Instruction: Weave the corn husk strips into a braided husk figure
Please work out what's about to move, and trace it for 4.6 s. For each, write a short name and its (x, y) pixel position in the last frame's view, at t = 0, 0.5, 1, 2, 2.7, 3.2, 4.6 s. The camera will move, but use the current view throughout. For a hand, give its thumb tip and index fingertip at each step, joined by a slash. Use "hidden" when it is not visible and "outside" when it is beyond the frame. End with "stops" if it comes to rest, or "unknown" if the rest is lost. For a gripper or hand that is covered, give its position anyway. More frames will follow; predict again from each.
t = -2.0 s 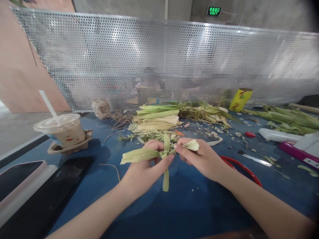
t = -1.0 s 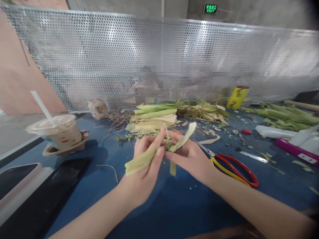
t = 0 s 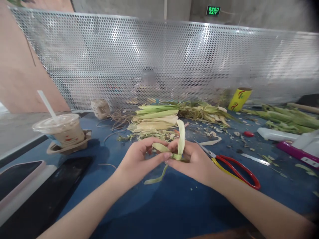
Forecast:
pale green corn husk braid: (174, 155) (169, 147) (171, 147) (169, 148) stops
left hand: (168, 152)/(168, 148) (157, 141)/(155, 151) (174, 157)/(166, 140) (160, 141)/(160, 157) (173, 154)/(173, 151) (170, 152)/(167, 152) (166, 145)/(173, 137)
right hand: (167, 160)/(169, 158) (170, 150)/(176, 153) (169, 151)/(172, 150) (168, 151)/(177, 155) (170, 147)/(173, 153) (171, 147)/(173, 147) (165, 155)/(164, 147)

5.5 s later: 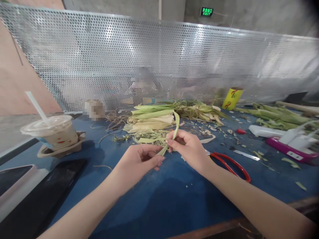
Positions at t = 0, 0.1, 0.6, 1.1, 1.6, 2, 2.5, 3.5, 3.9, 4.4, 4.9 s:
pale green corn husk braid: (166, 146) (167, 145) (168, 141) (166, 151) (166, 150) (165, 149) (162, 150) (159, 149) (151, 150) (162, 160) (159, 153)
left hand: (165, 158)/(165, 151) (165, 159)/(166, 153) (165, 157)/(163, 148) (167, 155)/(167, 153) (166, 154)/(167, 149) (168, 158)/(147, 130) (162, 149)/(167, 142) (163, 151)/(164, 156) (154, 151)/(157, 137) (163, 162)/(165, 160) (159, 151)/(170, 150)
right hand: (166, 141)/(168, 141) (166, 141)/(168, 141) (174, 132)/(170, 138) (165, 148)/(159, 147) (167, 145)/(162, 147) (163, 154)/(163, 155) (159, 155)/(160, 154) (164, 153)/(167, 142) (173, 145)/(164, 139) (166, 161)/(159, 156) (165, 156)/(161, 153)

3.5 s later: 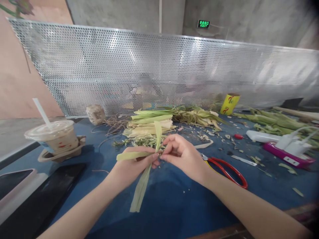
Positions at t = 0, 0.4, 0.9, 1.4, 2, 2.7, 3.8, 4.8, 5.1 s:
pale green corn husk braid: (158, 153) (149, 155) (159, 164) (157, 157) (156, 151) (157, 150) (154, 152) (154, 154) (161, 156)
left hand: (161, 155)/(162, 160) (152, 155)/(155, 141) (160, 166)/(162, 164) (157, 155)/(167, 154) (157, 152)/(161, 146) (157, 152)/(159, 153) (153, 152)/(153, 148) (154, 153)/(151, 149) (160, 158)/(158, 154)
right hand: (162, 157)/(165, 147) (170, 150)/(161, 144) (163, 165)/(156, 160) (163, 160)/(159, 157) (159, 168)/(157, 169) (164, 152)/(162, 150) (170, 156)/(160, 151) (167, 153)/(168, 156) (165, 149)/(167, 152)

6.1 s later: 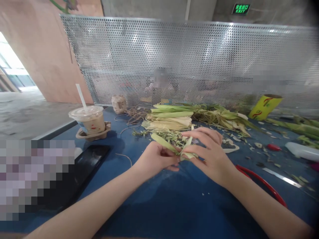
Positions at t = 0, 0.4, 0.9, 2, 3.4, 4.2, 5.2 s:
pale green corn husk braid: (180, 153) (180, 151) (179, 150) (179, 152) (185, 159) (188, 158) (187, 153)
left hand: (182, 161)/(184, 158) (184, 160)/(182, 164) (180, 152)/(179, 158) (184, 158)/(181, 165) (186, 169)/(188, 171) (188, 167)/(195, 163) (186, 162)/(190, 155)
right hand: (188, 153)/(184, 155) (187, 150)/(187, 151) (186, 152)/(189, 148) (189, 155)/(181, 156) (193, 162)/(191, 164) (197, 158)/(192, 156) (192, 157)/(190, 135)

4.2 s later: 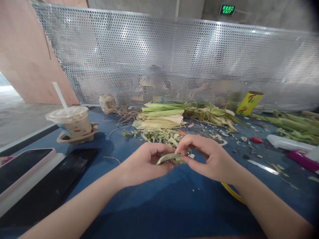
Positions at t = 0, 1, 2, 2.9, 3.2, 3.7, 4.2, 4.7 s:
pale green corn husk braid: (176, 157) (175, 153) (174, 148) (182, 136) (180, 142) (175, 145) (174, 141) (181, 139)
left hand: (175, 167)/(183, 162) (174, 162)/(178, 154) (170, 155)/(173, 146) (178, 158)/(173, 137) (179, 157)/(169, 133) (165, 143)/(166, 148) (171, 147)/(157, 122) (177, 153)/(170, 137)
right hand: (185, 157)/(179, 156) (180, 156)/(177, 134) (172, 161)/(175, 130) (179, 141)/(181, 136) (177, 144)/(179, 140) (172, 150)/(173, 148) (173, 146)/(174, 145) (183, 135)/(178, 138)

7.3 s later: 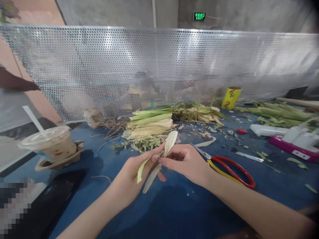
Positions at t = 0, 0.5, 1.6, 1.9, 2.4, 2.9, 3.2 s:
pale green corn husk braid: (160, 157) (163, 154) (162, 158) (162, 163) (162, 163) (164, 165) (164, 166)
left hand: (158, 156)/(164, 144) (166, 164)/(157, 143) (164, 165)/(165, 169) (168, 167)/(168, 173) (168, 165)/(168, 172) (169, 165)/(167, 169) (168, 163)/(167, 167)
right hand: (160, 161)/(162, 167) (160, 158)/(163, 154) (164, 151)/(172, 157) (162, 156)/(172, 161) (166, 148)/(174, 157) (164, 150)/(170, 158) (166, 147)/(170, 154)

